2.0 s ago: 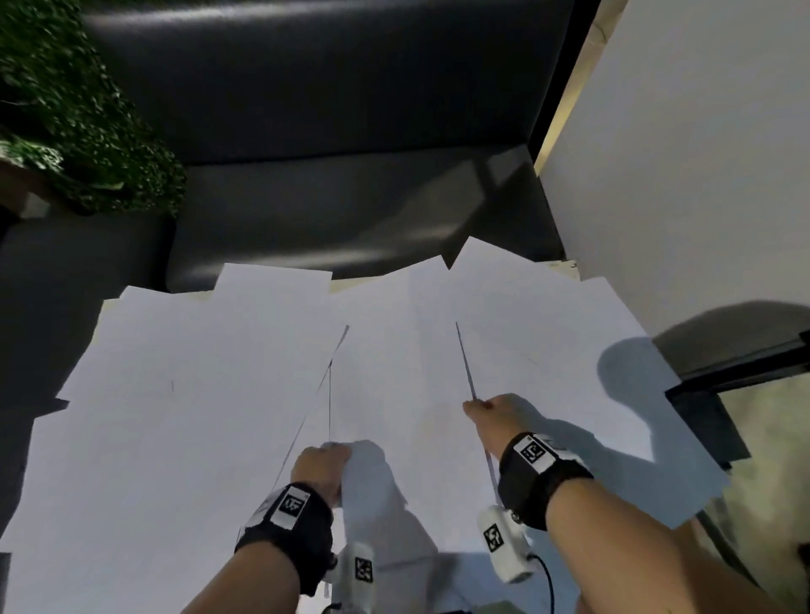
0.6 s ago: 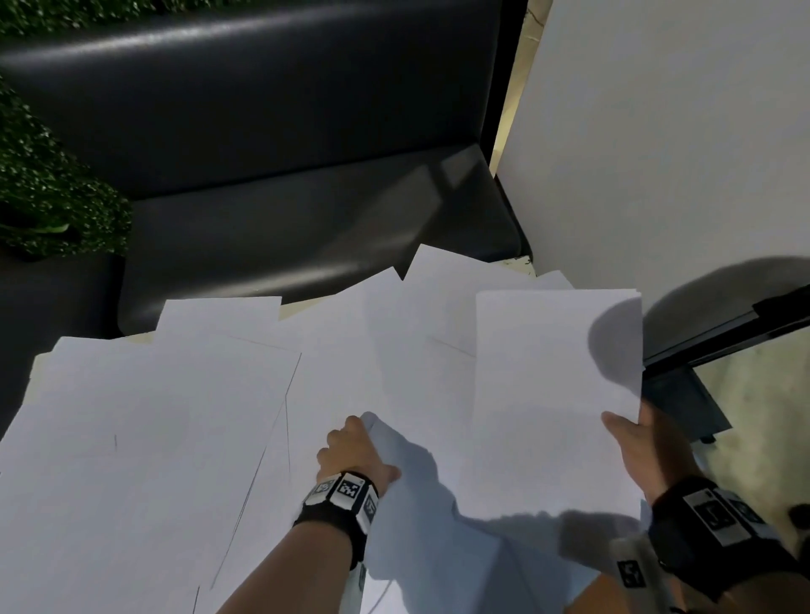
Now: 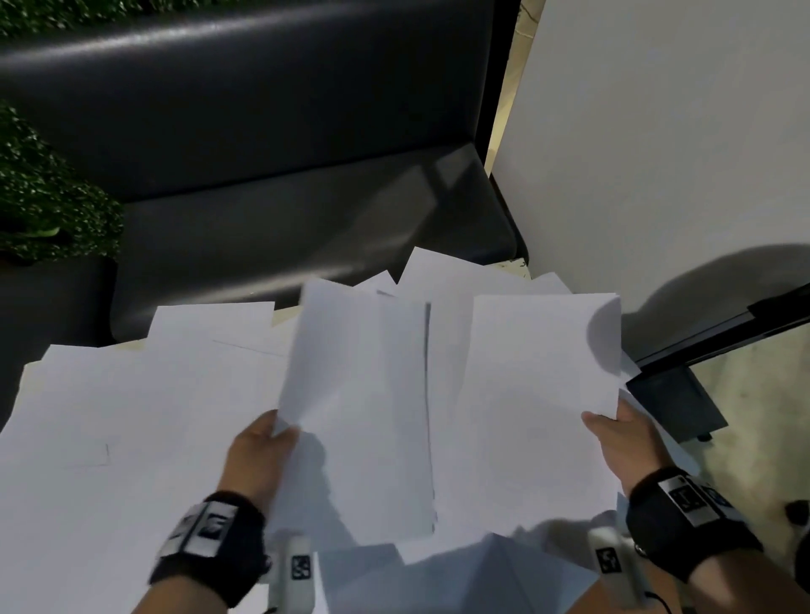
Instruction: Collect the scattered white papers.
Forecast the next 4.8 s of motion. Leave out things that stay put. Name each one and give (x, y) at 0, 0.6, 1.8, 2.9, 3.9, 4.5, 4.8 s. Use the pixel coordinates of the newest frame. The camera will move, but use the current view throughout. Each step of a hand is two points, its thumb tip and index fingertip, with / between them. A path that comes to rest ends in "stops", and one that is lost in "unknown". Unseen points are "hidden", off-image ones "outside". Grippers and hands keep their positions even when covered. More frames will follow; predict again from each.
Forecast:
stack of white papers: (538, 411) (457, 425) (604, 312) (560, 360) (520, 389) (569, 387) (560, 382)
white paper sheet: hidden hidden (522, 498) (364, 308) hidden hidden hidden
white paper sheet: hidden hidden hidden hidden hidden (453, 357) (470, 367)
left hand: (291, 438)/(303, 439) (382, 438)/(375, 438) (487, 490)/(459, 434) (316, 378)/(327, 368) (410, 414)/(411, 404) (449, 366)/(414, 327) (460, 379)/(435, 340)
right hand: (584, 417)/(574, 403) (514, 413)/(512, 415) (629, 356)/(637, 354) (600, 384)/(602, 375) (587, 409)/(581, 388) (622, 417)/(608, 394) (616, 415)/(599, 395)

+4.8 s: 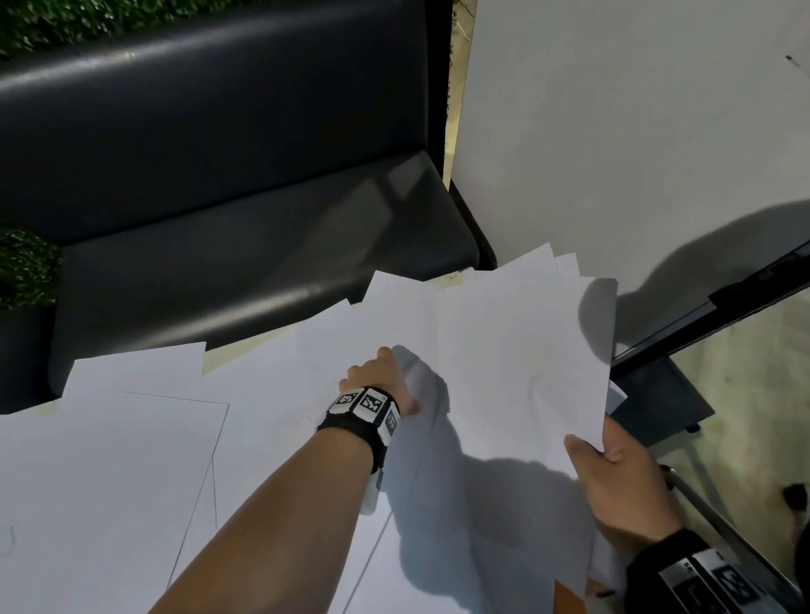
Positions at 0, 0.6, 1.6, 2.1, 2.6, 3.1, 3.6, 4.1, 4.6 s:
stack of white papers: (513, 405) (492, 408) (484, 413) (553, 313) (639, 256) (662, 271) (623, 281) (574, 320) (425, 404)
white paper sheet: (424, 392) (315, 326) hidden hidden hidden hidden hidden hidden hidden
white paper sheet: hidden hidden hidden hidden (477, 536) (473, 540) (472, 553) (337, 461) (369, 415)
left hand: (413, 407)/(385, 366) (242, 367)/(244, 365) (402, 450)/(400, 430) (348, 472)/(324, 457) (421, 571)/(380, 514) (421, 542)/(377, 501) (416, 528)/(390, 475) (271, 456)/(270, 463) (303, 410)/(291, 417)
right hand: (574, 438)/(555, 415) (551, 436)/(550, 395) (503, 428)/(506, 417) (595, 375)/(591, 365) (640, 347)/(640, 331) (665, 368)/(664, 354) (633, 371)/(631, 355) (608, 389)/(603, 378) (483, 437)/(475, 428)

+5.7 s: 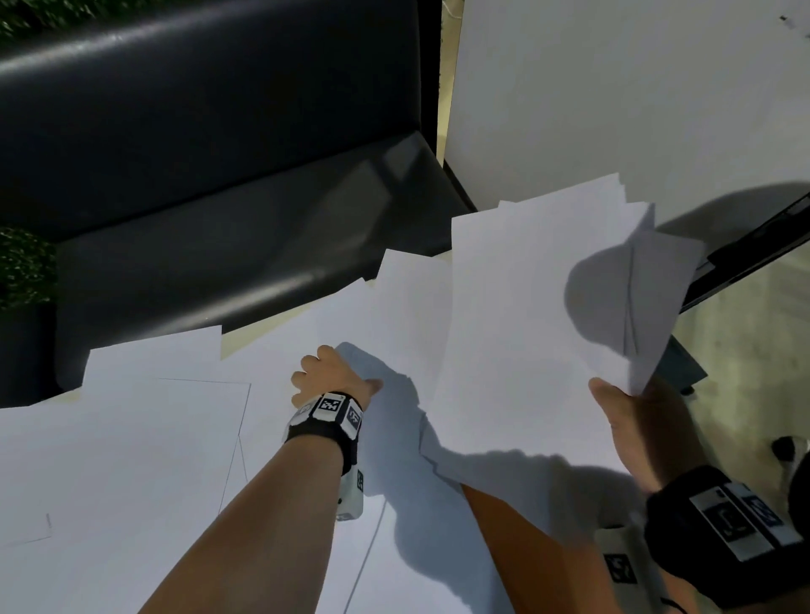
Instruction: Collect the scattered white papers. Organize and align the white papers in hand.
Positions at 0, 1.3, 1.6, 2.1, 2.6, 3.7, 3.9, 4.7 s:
stack of white papers: (544, 354) (449, 344) (452, 272) (461, 272) (453, 305) (446, 311) (465, 286) (449, 263)
left hand: (378, 381)/(327, 362) (367, 407)/(350, 390) (368, 370)/(374, 347) (362, 323)/(379, 286) (364, 323)/(376, 280) (345, 277)/(335, 263) (355, 318)/(359, 268) (361, 308)/(365, 289)
right hand: (597, 379)/(599, 392) (577, 334)/(538, 342) (514, 331)/(515, 330) (536, 315)/(554, 323) (535, 324)/(554, 277) (510, 334)/(496, 312) (534, 318)/(528, 316) (516, 317)/(513, 303)

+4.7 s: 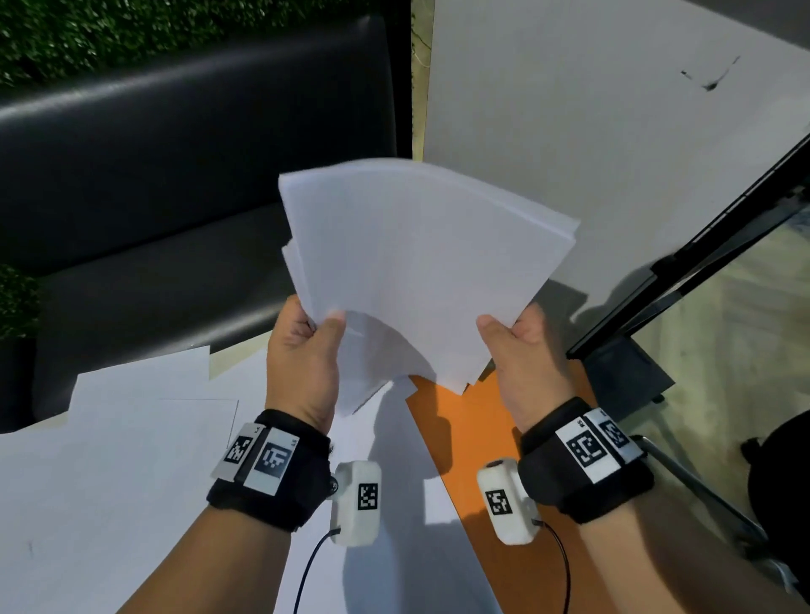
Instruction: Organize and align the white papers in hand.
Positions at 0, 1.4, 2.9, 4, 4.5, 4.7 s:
stack of white papers: (418, 272) (410, 328) (411, 315) (434, 342) (467, 349) (484, 329)
white paper sheet: hidden hidden hidden (360, 529) (367, 510) (351, 516)
left hand: (342, 314)/(346, 295) (334, 347)/(345, 308) (352, 352)/(358, 319) (309, 471)/(278, 433) (304, 460)/(296, 431) (262, 436)/(272, 435)
right hand: (477, 317)/(474, 305) (512, 300)/(541, 230) (472, 337)/(461, 319) (478, 366)/(488, 370) (513, 378)/(501, 367) (531, 360)/(519, 355)

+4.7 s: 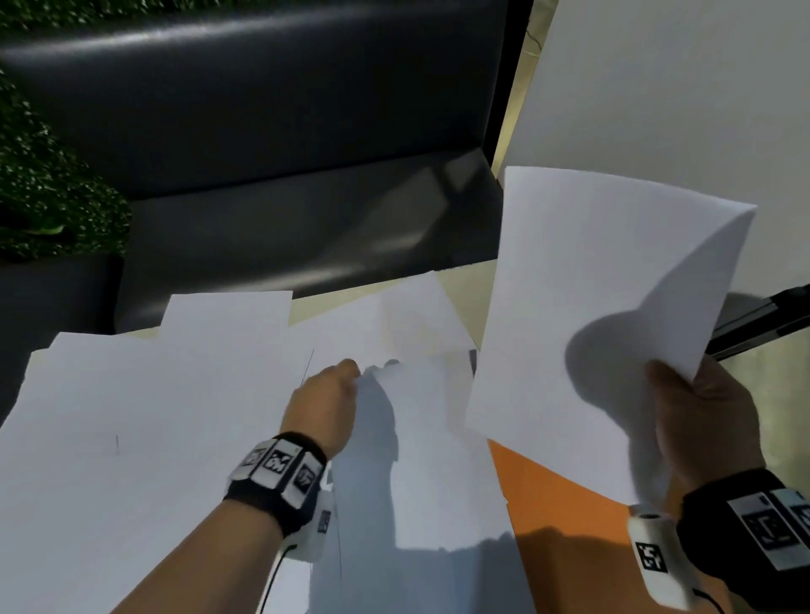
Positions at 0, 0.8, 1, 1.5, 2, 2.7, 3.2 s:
stack of white papers: (601, 323) (488, 384) (475, 370) (468, 320) (588, 283) (616, 326) (614, 354)
white paper sheet: (424, 481) (494, 386) (479, 365) hidden hidden hidden hidden
white paper sheet: hidden hidden hidden hidden (396, 479) (388, 491) (379, 480)
left hand: (343, 385)/(351, 386) (380, 233)/(376, 236) (383, 233)/(379, 233) (416, 213)/(407, 217) (353, 329)/(338, 324) (372, 448)/(330, 397) (343, 414)/(348, 419)
right hand: (654, 364)/(638, 356) (547, 370)/(532, 367) (584, 323)/(536, 333) (496, 370)/(490, 350) (593, 325)/(593, 331) (623, 381)/(624, 375) (628, 401)/(630, 386)

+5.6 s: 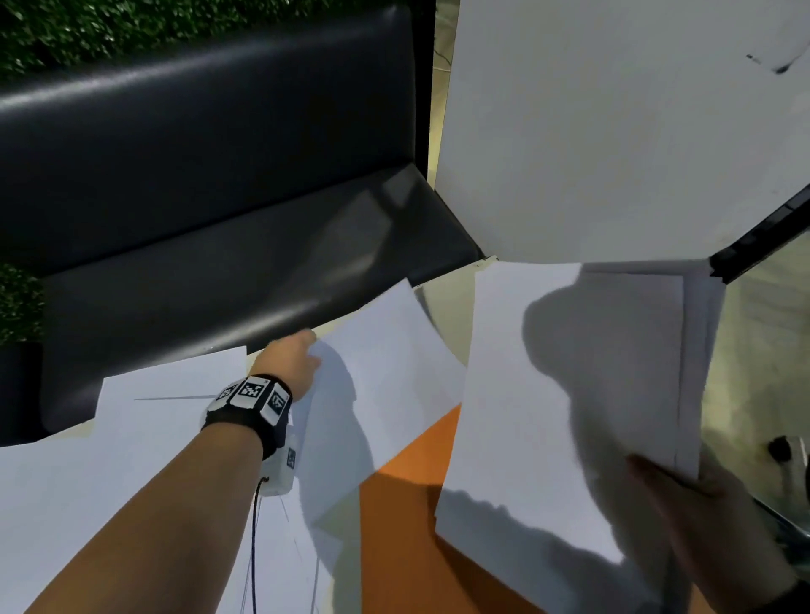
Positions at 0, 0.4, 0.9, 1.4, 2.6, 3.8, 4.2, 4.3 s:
stack of white papers: (576, 430) (569, 417) (405, 522) (396, 548) outside (429, 532) (410, 539) (388, 543)
white paper sheet: (367, 386) (339, 281) hidden hidden hidden hidden hidden hidden
left hand: (314, 357)/(311, 346) (254, 300)/(245, 320) (304, 514)/(271, 533) (152, 548)/(122, 552) (119, 560)/(81, 533) (336, 530)/(336, 530) (150, 575)/(141, 580) outside
right hand: (621, 456)/(629, 435) (601, 435)/(607, 436) (491, 478)/(463, 481) (409, 539)/(398, 535) outside/(322, 558) (429, 509)/(461, 487) (405, 522)/(412, 483) (402, 553)/(390, 480)

